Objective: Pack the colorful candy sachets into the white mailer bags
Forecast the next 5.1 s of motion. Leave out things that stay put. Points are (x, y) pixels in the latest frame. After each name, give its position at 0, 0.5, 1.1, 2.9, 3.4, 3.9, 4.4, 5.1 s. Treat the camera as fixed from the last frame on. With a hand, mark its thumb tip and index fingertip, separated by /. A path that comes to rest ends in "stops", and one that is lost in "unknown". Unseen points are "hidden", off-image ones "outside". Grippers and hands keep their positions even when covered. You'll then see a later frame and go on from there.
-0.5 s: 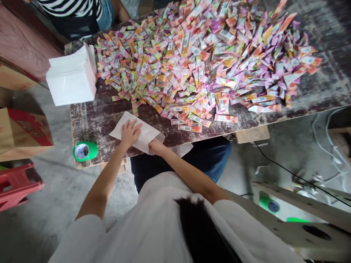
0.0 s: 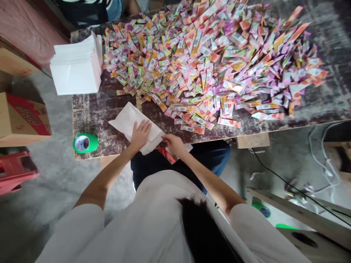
bunch of green and pink candy sachets: hidden hidden hidden hidden hidden (131, 113) (125, 94) (135, 51)
left hand: (148, 132)/(152, 125) (146, 136)/(153, 131) (131, 141)/(132, 142) (124, 113)/(125, 115) (123, 104)/(123, 104) (127, 116)/(128, 117) (129, 94)/(124, 94) (141, 59)/(134, 58)
right hand: (164, 141)/(157, 137) (156, 133)/(152, 133) (153, 125)/(153, 123) (143, 33)/(143, 33) (159, 73)/(155, 74) (156, 79)/(152, 75) (150, 85)/(148, 81) (153, 73)/(155, 63)

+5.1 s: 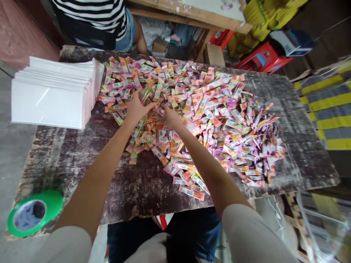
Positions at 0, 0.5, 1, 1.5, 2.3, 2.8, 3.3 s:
bunch of colorful candy sachets: (161, 110) (171, 145) (172, 153) (194, 143) (182, 141) (234, 124) (158, 141)
bunch of green and pink candy sachets: (145, 96) (138, 146) (130, 140) (107, 131) (122, 130) (96, 123) (144, 122)
left hand: (150, 107)/(142, 101) (138, 154)/(137, 140) (136, 148)/(129, 141) (124, 134)/(122, 132) (139, 138)/(130, 136) (124, 127)/(113, 122) (145, 126)/(144, 121)
right hand: (159, 121)/(163, 111) (174, 153)/(169, 141) (180, 161)/(167, 156) (188, 145)/(187, 140) (181, 148)/(176, 144) (212, 129)/(207, 128) (155, 145)/(161, 141)

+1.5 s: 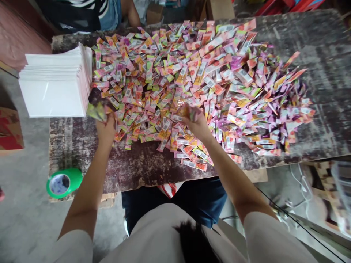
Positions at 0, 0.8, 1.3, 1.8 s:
bunch of colorful candy sachets: (188, 114) (175, 113) (223, 80) (154, 118)
bunch of green and pink candy sachets: (99, 112) (114, 110) (84, 104) (138, 102)
left hand: (115, 113)/(115, 112) (131, 116)/(124, 116) (111, 105)/(102, 102) (140, 105)/(138, 101)
right hand: (181, 117)/(180, 112) (175, 121)/(170, 118) (199, 91)/(196, 92) (151, 123)/(157, 119)

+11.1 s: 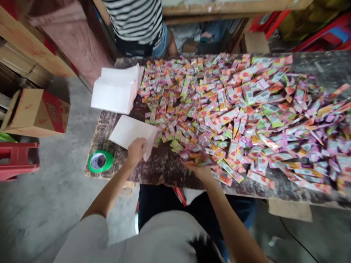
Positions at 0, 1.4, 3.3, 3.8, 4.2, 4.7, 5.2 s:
white mailer bag: (132, 135) (140, 150) (167, 153) (158, 164) (160, 159) (170, 162) (173, 177)
bunch of colorful candy sachets: (195, 159) (172, 156) (180, 197) (177, 195) (175, 194) (171, 199) (172, 216)
left hand: (142, 143)/(144, 140) (165, 160)/(165, 163) (180, 190)/(176, 168) (180, 188)/(181, 180) (178, 183)/(175, 179) (170, 188)/(168, 185) (164, 207)/(165, 205)
right hand: (185, 164)/(186, 161) (173, 159)/(173, 157) (173, 197)/(171, 185) unknown

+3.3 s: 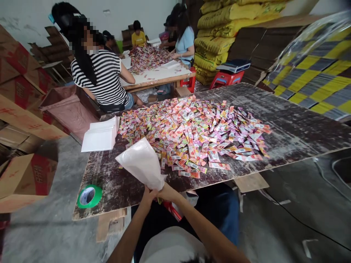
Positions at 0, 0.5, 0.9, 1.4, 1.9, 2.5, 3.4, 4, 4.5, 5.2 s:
white mailer bag: (141, 164) (139, 177) (139, 172) (147, 173) (154, 186) (163, 192) (154, 172) (147, 167) (152, 175) (158, 175)
bunch of colorful candy sachets: (159, 197) (158, 198) (157, 199) (156, 207) (160, 224) (164, 219) (152, 173) hidden hidden hidden
left hand: (156, 189)/(154, 178) (159, 191)/(161, 186) (157, 188)/(157, 188) (152, 196)/(151, 195) (150, 215)/(154, 217) (152, 218)/(149, 229) (140, 173)/(134, 186) (142, 186)/(140, 195) (151, 190)/(151, 196) (154, 194)/(153, 180)

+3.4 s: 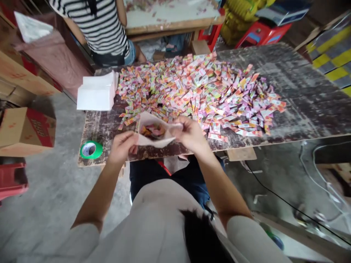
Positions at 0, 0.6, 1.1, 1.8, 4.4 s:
white mailer bag: (156, 131) (148, 128) (151, 137) (157, 137) hidden
left hand: (141, 131)/(134, 142) (142, 144)/(139, 151) (148, 150)/(148, 154) (152, 153)/(152, 141) (127, 124)/(125, 124)
right hand: (168, 128)/(171, 129) (167, 133)/(170, 133) (158, 159)/(154, 159) unknown

